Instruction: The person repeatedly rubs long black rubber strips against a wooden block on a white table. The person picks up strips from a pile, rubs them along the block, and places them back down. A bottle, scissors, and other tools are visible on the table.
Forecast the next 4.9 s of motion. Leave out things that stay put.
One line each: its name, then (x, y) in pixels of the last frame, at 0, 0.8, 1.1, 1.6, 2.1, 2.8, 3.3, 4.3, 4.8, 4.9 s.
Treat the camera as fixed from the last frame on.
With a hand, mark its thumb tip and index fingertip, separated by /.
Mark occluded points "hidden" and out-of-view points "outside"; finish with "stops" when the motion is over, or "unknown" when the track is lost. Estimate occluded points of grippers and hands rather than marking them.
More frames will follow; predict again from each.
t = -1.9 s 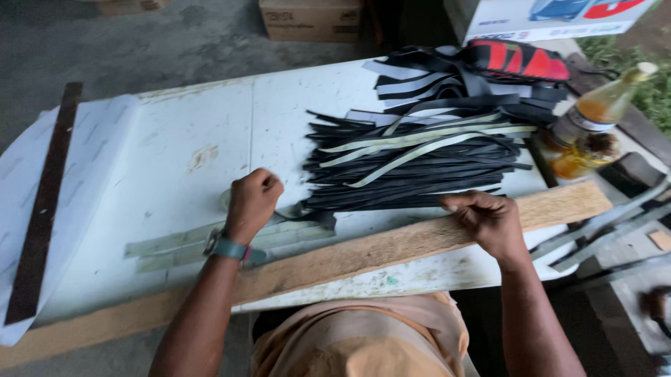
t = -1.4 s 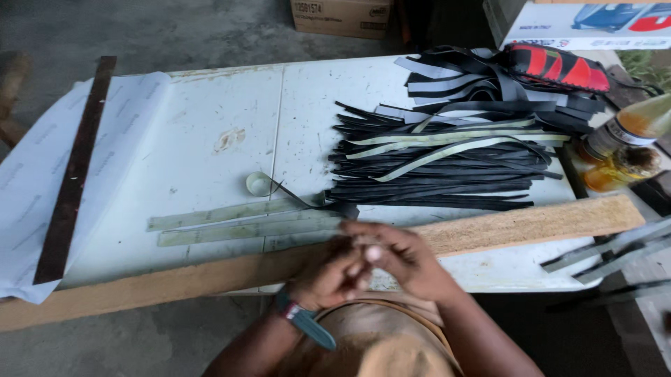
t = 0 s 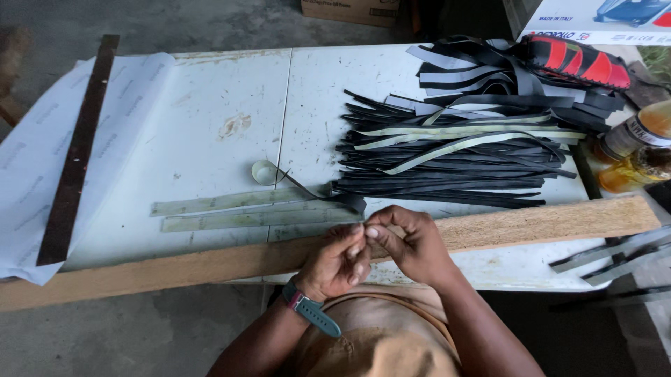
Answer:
pale green rubber strip with black backing: (285, 177) (285, 177) (285, 177) (285, 177) (285, 177) (285, 177) (285, 177) (285, 177) (310, 171) (307, 170)
left hand: (355, 228)/(350, 251) (320, 193)/(318, 216) (338, 210)/(335, 234) (354, 229)/(359, 241) (340, 197)/(341, 208) (353, 215)/(353, 235) (369, 239)/(368, 255) (340, 209)/(347, 201) (320, 163)/(319, 167) (319, 168)/(317, 174)
right hand: (370, 233)/(370, 229) (396, 208)/(408, 226) (356, 220)/(355, 209) (369, 233)/(377, 224) (426, 212)/(426, 224) (374, 220)/(373, 208) (384, 247)/(389, 243) (432, 258)/(441, 278) (344, 191)/(357, 156) (322, 184)/(335, 148)

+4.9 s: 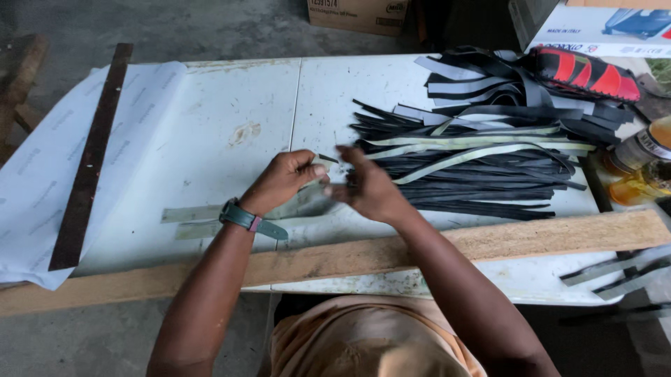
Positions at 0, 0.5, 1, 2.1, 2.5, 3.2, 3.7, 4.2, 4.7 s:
pale green rubber strip with black backing: (315, 174) (261, 142) (422, 148) (415, 244) (434, 244) (456, 240) (453, 242) (468, 246) (479, 252)
left hand: (325, 171)/(322, 177) (266, 72)/(262, 84) (401, 168)/(406, 142) (283, 248)/(283, 261) (396, 260)/(383, 277) (524, 223)/(523, 214) (529, 226)/(530, 226) (523, 234)/(522, 220) (525, 237)/(516, 224)
right hand: (327, 187)/(340, 151) (326, 209)/(324, 148) (523, 102)/(521, 84) (538, 230)/(538, 218) (547, 221)/(544, 210) (545, 237)/(549, 227) (544, 236)/(555, 231) (586, 295)/(591, 311) (569, 242)/(564, 226)

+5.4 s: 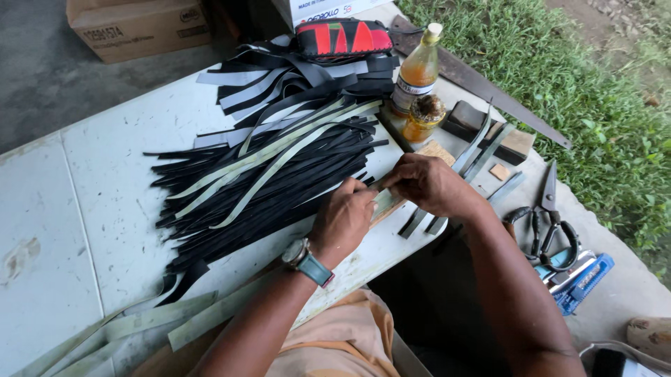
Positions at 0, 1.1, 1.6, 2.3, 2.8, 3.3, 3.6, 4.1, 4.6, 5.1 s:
pale green rubber strip with black backing: (275, 274) (271, 277) (273, 272) (263, 282) (272, 269) (283, 250) (270, 273) (251, 275) (244, 284) (234, 299)
left hand: (375, 203)/(375, 192) (365, 205)/(366, 208) (357, 202)/(365, 201) (348, 211)/(351, 212) (273, 285)/(273, 248) (281, 266)/(274, 244) (366, 205)/(371, 196) (337, 214)/(343, 214) (328, 221)/(331, 221) (213, 341)/(208, 323)
right hand: (395, 191)/(387, 183) (393, 204)/(382, 193) (404, 226)/(381, 193) (397, 229)/(368, 198) (399, 232)/(368, 198) (407, 231)/(378, 199) (415, 235)/(384, 198) (395, 237)/(364, 202) (376, 242)/(346, 208) (385, 244)/(352, 210)

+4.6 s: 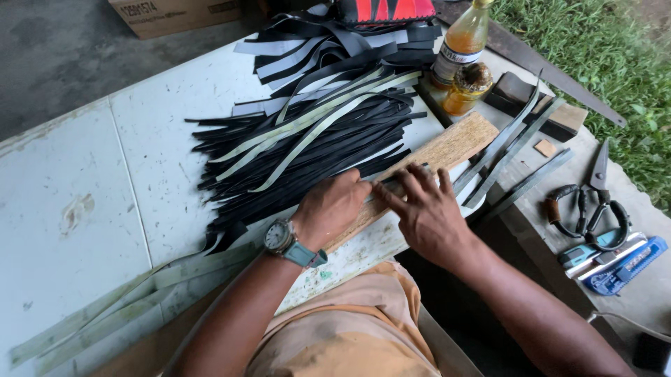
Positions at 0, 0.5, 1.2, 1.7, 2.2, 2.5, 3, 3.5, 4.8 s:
pale green rubber strip with black backing: (275, 251) (266, 264) (297, 240) (315, 227) (329, 218) (330, 219) (319, 222) (328, 226) (360, 206)
left hand: (357, 194)/(360, 195) (246, 303)/(240, 287) (345, 204)/(352, 200) (343, 211)/(347, 208) (327, 224)/(330, 223) (321, 230)/(325, 226) (305, 235)/(311, 223) (292, 243)/(301, 231) (345, 216)/(351, 208)
right hand: (405, 216)/(376, 181) (414, 218)/(383, 183) (403, 218)/(375, 183) (390, 227)/(363, 192) (381, 230)/(350, 198) (373, 235)/(343, 203) (365, 232)/(329, 207) (422, 201)/(403, 187) (398, 220)/(371, 187)

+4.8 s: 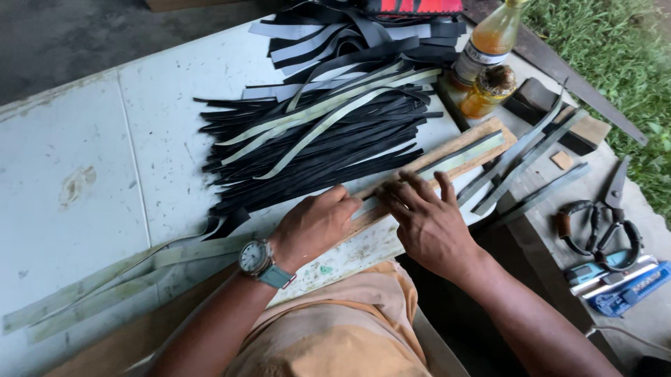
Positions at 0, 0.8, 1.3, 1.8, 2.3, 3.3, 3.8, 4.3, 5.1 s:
pale green rubber strip with black backing: (367, 205) (363, 206) (342, 217) (345, 214) (357, 210) (363, 201) (366, 203) (368, 198) (374, 200)
left hand: (350, 214)/(357, 206) (330, 228)/(332, 225) (304, 234)/(300, 209) (317, 227)/(325, 220) (310, 235)/(312, 235) (296, 246)/(301, 231) (287, 251)/(290, 240) (282, 266)/(281, 235) (283, 279)/(281, 240)
right hand: (405, 223)/(381, 187) (386, 236)/(352, 200) (375, 239)/(348, 205) (373, 241)/(346, 207) (364, 244)/(335, 213) (344, 247)/(316, 221) (343, 253)/(302, 229) (330, 254)/(303, 230) (444, 208)/(409, 179)

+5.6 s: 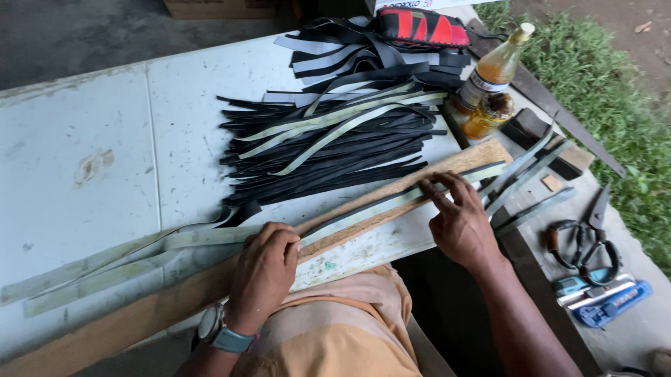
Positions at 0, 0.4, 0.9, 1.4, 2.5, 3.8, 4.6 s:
pale green rubber strip with black backing: (383, 206) (341, 216) (330, 214) (347, 213) (349, 216) hidden hidden
left hand: (298, 246)/(294, 242) (233, 265)/(245, 250) (272, 269)/(266, 240) (252, 276)/(247, 253) (232, 270)/(234, 263) (201, 178)/(199, 175) (199, 208)/(197, 203)
right hand: (441, 219)/(420, 181) (364, 251)/(341, 217) (315, 255)/(292, 237) (406, 228)/(388, 192) (458, 183)/(456, 164) (397, 154)/(391, 149) (255, 217)/(262, 207)

